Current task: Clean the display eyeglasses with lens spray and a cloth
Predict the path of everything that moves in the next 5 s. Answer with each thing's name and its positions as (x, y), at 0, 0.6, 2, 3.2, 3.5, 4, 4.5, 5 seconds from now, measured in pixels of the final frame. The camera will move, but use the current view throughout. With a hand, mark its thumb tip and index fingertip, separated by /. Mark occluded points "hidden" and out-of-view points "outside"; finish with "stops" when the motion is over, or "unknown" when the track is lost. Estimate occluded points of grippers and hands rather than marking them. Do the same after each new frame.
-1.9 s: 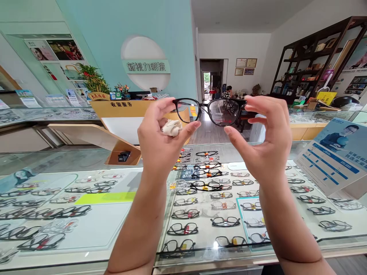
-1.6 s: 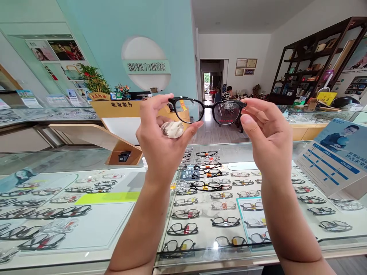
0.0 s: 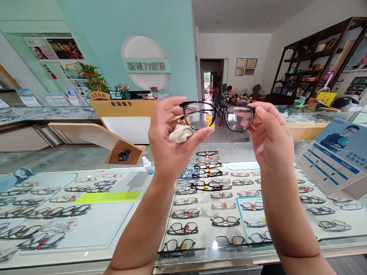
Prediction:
black-framed eyeglasses: (219, 115) (217, 115) (226, 110) (172, 190) (173, 185) stops
tortoiseshell eyeglasses: hidden hidden hidden (178, 159) (176, 161) (181, 156) (197, 167) (195, 168)
off-white cleaning cloth: (181, 134) (174, 132) (207, 153) (144, 157) (144, 157) (146, 158) (181, 170) (182, 169)
left hand: (217, 127)/(187, 101) (212, 124)/(185, 102) (211, 112)/(221, 136) (150, 149)/(148, 160) (150, 149)/(148, 160) (151, 149)/(148, 161) (196, 166)/(194, 171) (195, 168)/(191, 171)
right hand: (256, 109)/(246, 109) (251, 110)/(243, 112) (234, 123)/(228, 120) (174, 175)/(174, 179) (176, 166)/(177, 166) (188, 157)/(188, 155) (202, 168)/(198, 167) (201, 171)/(195, 171)

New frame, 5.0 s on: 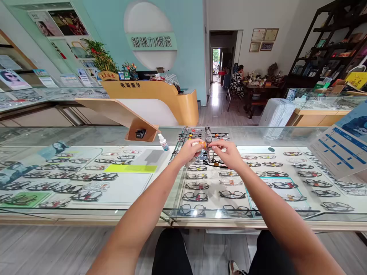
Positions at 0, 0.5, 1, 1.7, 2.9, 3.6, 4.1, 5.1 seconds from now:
tortoiseshell eyeglasses: (208, 144) (209, 145) (211, 149) (226, 132) (238, 128) (234, 130) (230, 133) (211, 145)
off-white cleaning cloth: (195, 145) (197, 145) (187, 139) (202, 149) (162, 135) (194, 158) (195, 161) hidden
small lens spray bottle: (163, 143) (163, 143) (163, 143) (163, 143) (166, 132) (190, 141) (193, 142) (196, 147)
left hand: (208, 144)/(204, 148) (211, 146)/(206, 149) (192, 134)/(194, 132) (211, 146)/(213, 146) (174, 128)/(169, 128) (188, 127)/(193, 139) (190, 135)/(197, 139) (199, 137)/(201, 153)
right hand: (213, 147)/(207, 148) (210, 146)/(211, 147) (211, 150)/(215, 152) (227, 133)/(227, 136) (242, 128)/(237, 130) (238, 130)/(234, 132) (232, 132)/(230, 136) (211, 147)/(216, 149)

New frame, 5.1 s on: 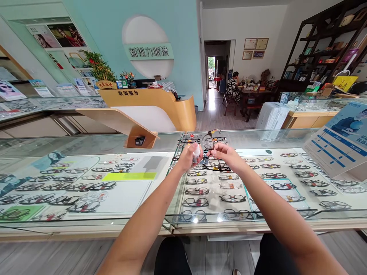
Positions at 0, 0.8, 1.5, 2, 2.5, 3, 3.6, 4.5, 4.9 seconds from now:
tortoiseshell eyeglasses: (210, 149) (217, 143) (227, 137) (227, 137) (227, 137) (228, 136) (225, 140) (225, 138) (227, 137)
off-white cleaning cloth: hidden (199, 155) (159, 138) (161, 145) (159, 144) (177, 147) (205, 153) (214, 148) (215, 148)
small lens spray bottle: (196, 151) (204, 156) (163, 137) (166, 146) (165, 146) (169, 146) stops
left hand: (199, 142)/(201, 157) (211, 151)/(206, 164) (167, 133)/(167, 139) (171, 145)/(167, 147) (170, 140)/(163, 146) unknown
right hand: (210, 151)/(215, 153) (217, 143)/(220, 148) (229, 135)/(228, 139) (228, 136)/(228, 139) (229, 136)/(229, 140) (230, 135)/(229, 140) (228, 140)/(225, 143) (228, 138)/(224, 140) (231, 136)/(228, 139)

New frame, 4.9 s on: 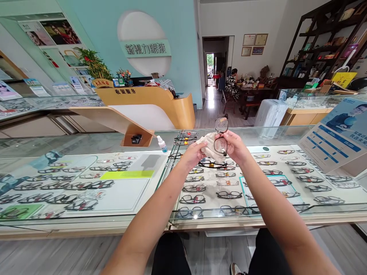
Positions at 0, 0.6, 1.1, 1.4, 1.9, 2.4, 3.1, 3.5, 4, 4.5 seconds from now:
tortoiseshell eyeglasses: (221, 134) (222, 133) (219, 135) (218, 135) (215, 136) (214, 138) (217, 137) (214, 138) (211, 139) (217, 137)
left hand: (208, 143)/(209, 141) (208, 143)/(210, 139) (216, 147)/(213, 143) (217, 148)/(211, 143) (220, 153)/(217, 149) (214, 144)/(213, 149) (218, 153)/(217, 151) (221, 152)/(215, 149) (208, 139)/(209, 144) (213, 144)/(216, 145)
right hand: (223, 133)/(222, 136) (224, 132)/(225, 136) (218, 135)/(221, 139) (217, 136)/(218, 141) (216, 137)/(217, 142) (213, 140)/(217, 145) (218, 136)/(220, 142) (214, 139)/(217, 145) (210, 143)/(212, 145) (217, 137)/(220, 142)

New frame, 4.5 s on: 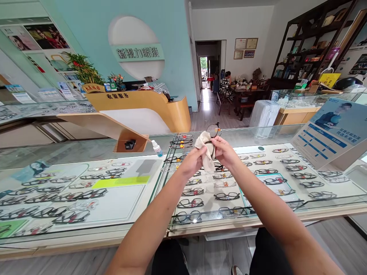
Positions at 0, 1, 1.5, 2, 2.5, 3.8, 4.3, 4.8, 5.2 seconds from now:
tortoiseshell eyeglasses: (212, 139) (210, 139) (206, 144) (208, 151) (209, 155) (209, 152) (209, 153) (207, 155) (214, 141)
off-white cleaning cloth: (205, 150) (206, 150) (199, 147) (200, 150) (198, 150) (199, 149) (199, 148) (197, 149) (186, 138)
left hand: (208, 146)/(211, 147) (205, 142)/(208, 149) (197, 138)/(203, 145) (208, 150)/(205, 147) (201, 140)/(201, 146) (208, 152)/(205, 147) (201, 143)/(202, 144) (201, 142)/(200, 144) (190, 136)/(192, 129)
right hand: (212, 139)/(215, 143) (209, 141)/(212, 145) (208, 148)/(213, 151) (207, 150)/(211, 154) (203, 155)/(201, 156) (210, 148)/(210, 154) (208, 151)/(207, 154) (204, 155)/(203, 157) (215, 139)/(215, 145)

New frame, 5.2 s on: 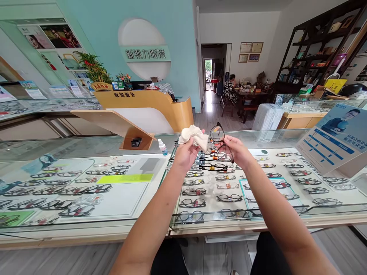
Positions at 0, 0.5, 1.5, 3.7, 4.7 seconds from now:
tortoiseshell eyeglasses: (221, 142) (211, 145) (225, 134) (220, 96) (218, 92)
off-white cleaning cloth: (193, 137) (200, 138) (196, 149) (177, 115) (179, 111)
left hand: (197, 136)/(198, 130) (195, 135)/(205, 128) (199, 139)/(202, 146) (218, 109)/(181, 77) (208, 104)/(184, 80)
right hand: (222, 140)/(221, 146) (207, 150)/(209, 150) (227, 135)/(228, 137) (210, 211)/(206, 222) (237, 109)/(250, 83)

